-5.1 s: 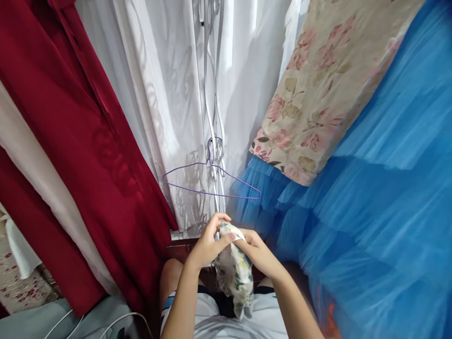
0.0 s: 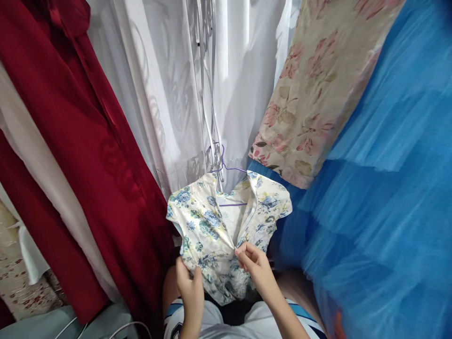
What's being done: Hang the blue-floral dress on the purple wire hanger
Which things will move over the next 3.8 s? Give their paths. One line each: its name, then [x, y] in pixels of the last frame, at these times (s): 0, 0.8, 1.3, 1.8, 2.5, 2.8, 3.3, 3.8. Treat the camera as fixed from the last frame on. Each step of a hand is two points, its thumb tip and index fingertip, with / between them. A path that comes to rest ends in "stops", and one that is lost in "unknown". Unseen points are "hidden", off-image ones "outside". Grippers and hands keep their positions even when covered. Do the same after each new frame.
white dress with blue floral print: [225, 235] [231, 224] [226, 231] [233, 226] [262, 228] [277, 269] [223, 244] [209, 235]
left hand: [202, 266]/[195, 255] [237, 264]/[239, 265] [223, 181]/[225, 183] [179, 206]/[180, 210] [253, 233]/[255, 221] [255, 251]/[257, 270] [179, 228]/[185, 225] [172, 202]/[178, 204]
right hand: [235, 249]/[240, 260] [228, 183]/[231, 187] [229, 191]/[233, 196] [227, 222]/[231, 228] [240, 258]/[234, 241] [262, 262]/[255, 258] [243, 212]/[235, 195] [235, 203]/[232, 206]

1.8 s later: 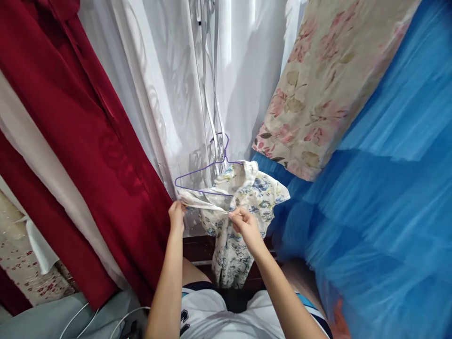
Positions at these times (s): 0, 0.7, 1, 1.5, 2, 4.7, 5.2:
white dress with blue floral print: [237, 218] [267, 221] [281, 260] [227, 236] [212, 227] hidden hidden
left hand: [181, 199]/[183, 203] [258, 225]/[260, 213] [259, 243]/[261, 260] [183, 220]/[188, 217] [175, 195]/[181, 197] unknown
right hand: [231, 214]/[235, 220] [245, 249]/[237, 233] [267, 253]/[259, 249] [247, 205]/[239, 188] [238, 195]/[236, 198] outside/[262, 295] [270, 306]/[246, 291]

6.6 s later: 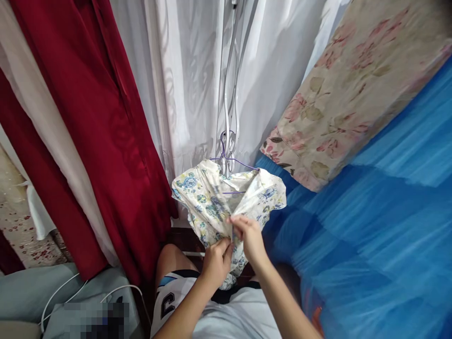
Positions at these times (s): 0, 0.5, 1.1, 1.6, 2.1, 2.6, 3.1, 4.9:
white dress with blue floral print: [225, 212] [224, 219] [220, 200] [236, 222] [248, 280] [232, 221] [216, 207] [162, 261]
purple wire hanger: [226, 171] [226, 171] [226, 171] [226, 171] [226, 171] [226, 171] [226, 171] [186, 206]
left hand: [230, 246]/[234, 250] [217, 216]/[220, 211] [170, 164]/[172, 166] [200, 200]/[202, 201] [244, 258]/[244, 258] [209, 208]/[200, 213] [179, 165]/[180, 165] [223, 185]/[220, 184]
right hand: [229, 215]/[228, 224] [228, 177]/[224, 184] [223, 204]/[222, 213] [246, 223]/[242, 225] [252, 247]/[252, 251] [247, 169]/[246, 173] [246, 173]/[243, 175] [224, 229]/[228, 185]

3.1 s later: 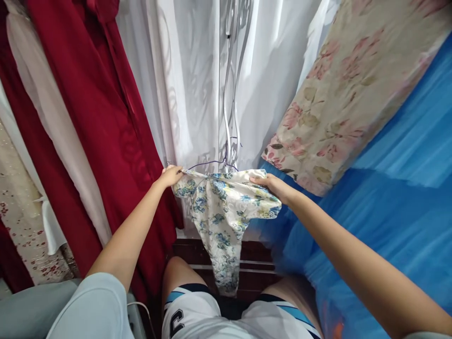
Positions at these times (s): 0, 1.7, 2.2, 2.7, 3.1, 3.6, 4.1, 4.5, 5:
white dress with blue floral print: [222, 215] [173, 270] [231, 212] [238, 233] [233, 225] [241, 219] [243, 221] [244, 229] [242, 216]
purple wire hanger: [222, 166] [195, 214] [251, 164] [246, 179] stops
left hand: [184, 175]/[185, 175] [228, 193]/[225, 192] [198, 202]/[211, 199] [219, 262]/[215, 254] [213, 260]/[211, 253] [236, 259]/[239, 262] [251, 248]/[254, 240] [253, 181]/[252, 185] [181, 195]/[184, 195]
right hand: [250, 180]/[247, 182] [232, 236]/[233, 192] [275, 196]/[280, 171] [278, 218]/[281, 205] [240, 246]/[242, 261] [238, 248]/[241, 261] [255, 189]/[252, 193] [253, 190]/[253, 197] [235, 217]/[237, 225]

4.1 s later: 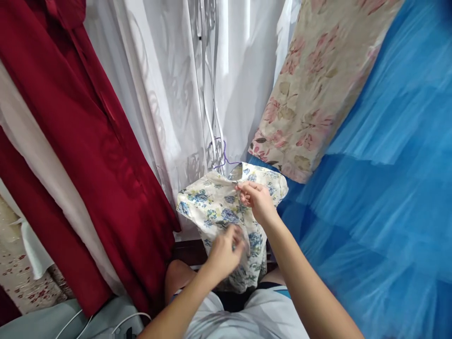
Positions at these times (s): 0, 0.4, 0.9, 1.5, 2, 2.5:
white dress with blue floral print: [232, 217] [233, 224] [233, 212] [261, 218] [247, 260] [248, 248]
left hand: [243, 242]/[245, 233] [237, 177]/[237, 181] [172, 198]/[175, 198] [228, 212]/[231, 214] [234, 229]/[238, 217] [196, 238]/[195, 239]
right hand: [240, 184]/[238, 188] [238, 185]/[240, 192] [225, 214]/[227, 221] [275, 214]/[264, 214] [255, 251]/[243, 241] [273, 222]/[265, 217]

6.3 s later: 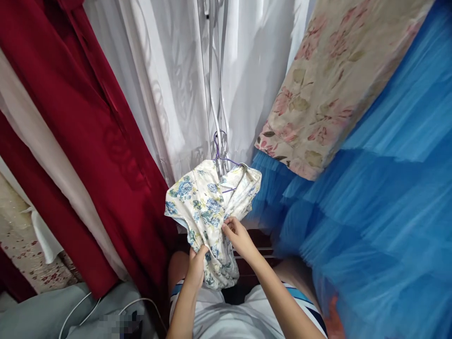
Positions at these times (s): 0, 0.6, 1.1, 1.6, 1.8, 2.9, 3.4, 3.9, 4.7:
white dress with blue floral print: [212, 217] [212, 218] [222, 210] [223, 221] [222, 221] [240, 259] [261, 235] [231, 218] [223, 221]
left hand: [209, 243]/[204, 232] [199, 242]/[195, 237] [227, 248]/[229, 249] [219, 221]/[220, 218] [212, 184]/[216, 176] [248, 217]/[255, 216] [233, 238]/[226, 249] [187, 217]/[183, 220] [193, 170]/[192, 172]
right hand: [223, 225]/[225, 228] [225, 237]/[230, 248] [222, 222]/[225, 235] [221, 181]/[222, 188] [220, 180]/[222, 189] [236, 234]/[234, 232] [278, 190]/[285, 194] [245, 173]/[242, 173] [269, 177]/[266, 184]

